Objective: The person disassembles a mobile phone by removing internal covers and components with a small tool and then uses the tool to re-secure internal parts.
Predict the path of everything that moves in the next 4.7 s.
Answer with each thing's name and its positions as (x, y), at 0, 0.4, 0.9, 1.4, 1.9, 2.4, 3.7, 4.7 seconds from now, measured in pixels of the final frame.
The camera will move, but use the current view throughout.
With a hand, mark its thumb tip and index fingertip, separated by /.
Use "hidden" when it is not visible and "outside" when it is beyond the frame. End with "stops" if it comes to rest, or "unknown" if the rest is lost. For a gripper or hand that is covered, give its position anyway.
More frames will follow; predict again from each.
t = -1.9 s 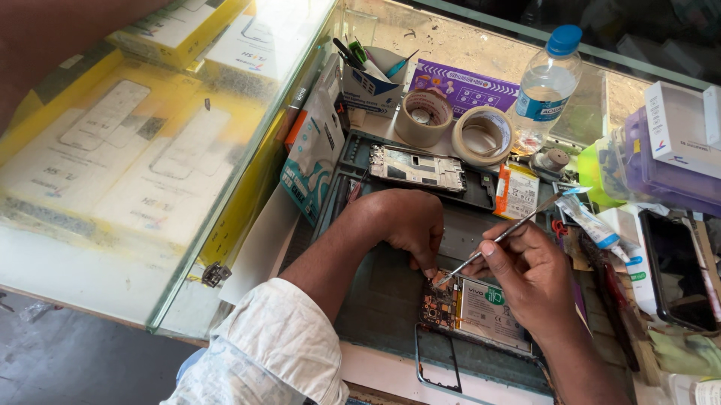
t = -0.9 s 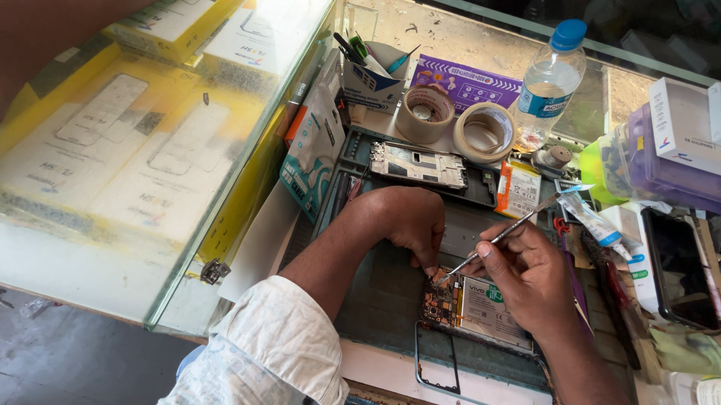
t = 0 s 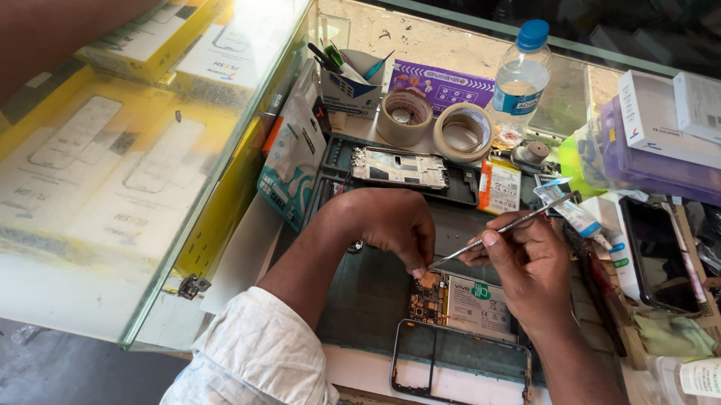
thin metal pry tool: (504, 230) (580, 223) (558, 233) (556, 239) (614, 227) (586, 238) (586, 243) (575, 248)
left hand: (416, 278)/(424, 264) (420, 262)/(428, 252) (441, 259)/(451, 264) (447, 260)/(448, 261) (469, 234)/(457, 247) (468, 235)/(459, 251) (468, 223)/(459, 241) (467, 218)/(460, 233)
right hand: (489, 235)/(491, 227) (564, 223)/(559, 210) (542, 238)/(540, 223) (535, 242)/(539, 231) (592, 228)/(591, 222) (559, 237)/(565, 228) (548, 241)/(559, 226) (535, 243)/(554, 228)

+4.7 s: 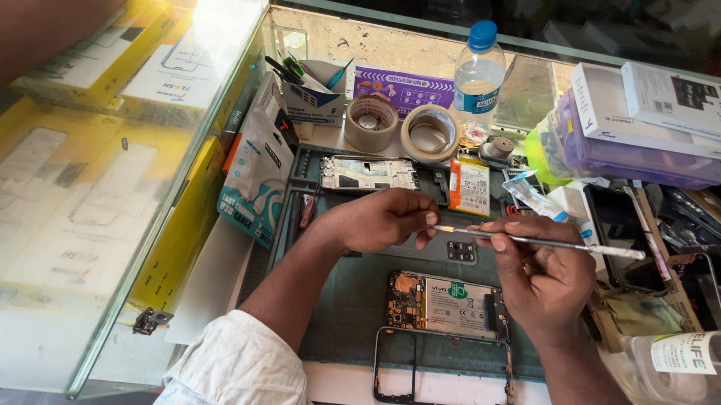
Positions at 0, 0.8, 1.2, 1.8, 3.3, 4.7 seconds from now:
thin metal pry tool: (534, 241) (547, 248) (552, 244) (561, 244) (570, 231) (586, 240)
left hand: (435, 219)/(430, 235) (447, 196)/(447, 213) (448, 193)/(449, 213) (451, 201)/(454, 211) (448, 219)/(451, 223) (456, 222)/(462, 225)
right hand: (497, 239)/(513, 223) (510, 237)/(531, 225) (515, 233)/(539, 222) (521, 231)/(543, 222) (535, 226)/(553, 218) (518, 230)/(540, 215)

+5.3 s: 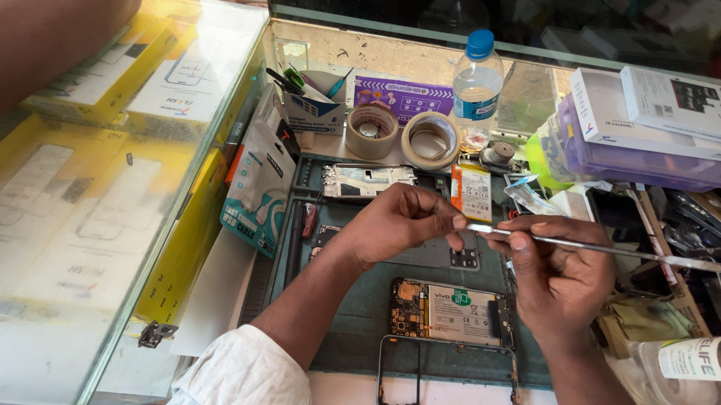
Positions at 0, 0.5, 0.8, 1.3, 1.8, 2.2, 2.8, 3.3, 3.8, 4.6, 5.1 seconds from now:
left hand: (460, 222)/(465, 228) (440, 217)/(447, 221) (445, 231)/(450, 231) (447, 233)/(455, 239) (452, 241)/(456, 245) (454, 243)/(455, 246) (454, 247)/(455, 250) (453, 246)/(460, 245) (456, 246)/(461, 241) (452, 228)/(460, 233) (447, 248)/(454, 245)
right hand: (519, 236)/(541, 223) (517, 237)/(539, 223) (520, 232)/(540, 224) (508, 238)/(527, 224) (510, 240)/(525, 227) (506, 241)/(519, 227) (501, 246)/(513, 229) (502, 247)/(515, 230) (502, 246)/(514, 229) (506, 243)/(519, 231) (505, 243)/(521, 226)

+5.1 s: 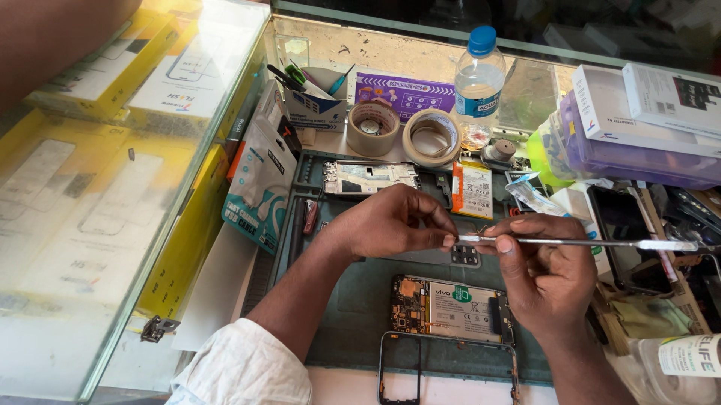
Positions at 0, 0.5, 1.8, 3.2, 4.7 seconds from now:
thin metal pry tool: (573, 242) (572, 241) (577, 245) (580, 253) (587, 250)

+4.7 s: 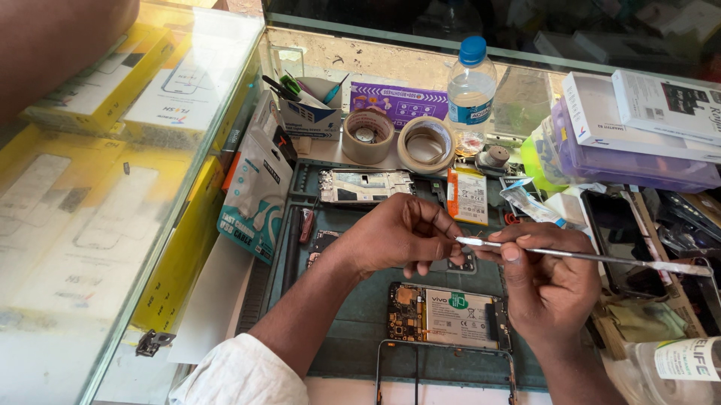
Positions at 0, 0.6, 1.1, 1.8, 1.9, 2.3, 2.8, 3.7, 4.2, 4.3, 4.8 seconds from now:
thin metal pry tool: (580, 255) (578, 255) (579, 254) (487, 260) (477, 263) (454, 270) (452, 269) (442, 272) stops
left hand: (450, 252)/(457, 247) (453, 248)/(458, 248) (457, 254)/(461, 247) (390, 288)/(379, 276) (388, 291)/(377, 280) (387, 294)/(378, 282) (387, 294)/(380, 282) (386, 292)/(380, 281) (386, 293)/(381, 283) (385, 294)/(380, 282) (388, 274)/(395, 263)
right hand: (512, 248)/(527, 234) (511, 245)/(530, 234) (512, 245)/(530, 232) (442, 280)/(444, 266) (432, 285)/(436, 272) (418, 290)/(420, 279) (416, 291)/(419, 278) (409, 295)/(409, 284) (403, 298)/(402, 288) (400, 300)/(403, 288) (393, 302)/(414, 290)

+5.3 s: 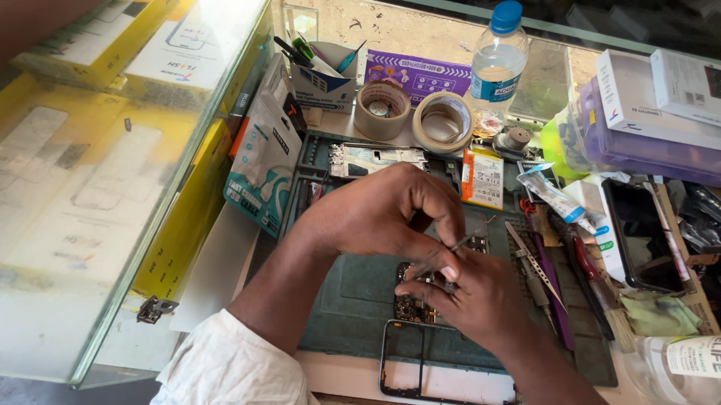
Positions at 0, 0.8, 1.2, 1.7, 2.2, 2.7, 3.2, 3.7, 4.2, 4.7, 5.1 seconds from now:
thin metal pry tool: (444, 254) (455, 250) (458, 256) (452, 257) (450, 258) (462, 260) (565, 218) (556, 206) (554, 208) (562, 213) (558, 218)
left hand: (454, 275)/(457, 254) (449, 268)/(448, 252) (449, 278)/(455, 257) (453, 271)/(454, 256) (457, 269)/(466, 261) (459, 273)/(471, 269) (421, 208)/(424, 200) (421, 211)/(425, 204) (443, 227)/(448, 225) (435, 159)/(430, 155) (432, 201)/(431, 195)
right hand: (403, 294)/(420, 266) (419, 278)/(420, 263) (419, 282)/(420, 269) (425, 275)/(418, 263) (420, 277)/(418, 264) (414, 285)/(423, 266) (502, 230)/(508, 221) (502, 220)/(510, 218) (500, 221)/(507, 217) (501, 223)/(511, 220) (496, 226)/(506, 222)

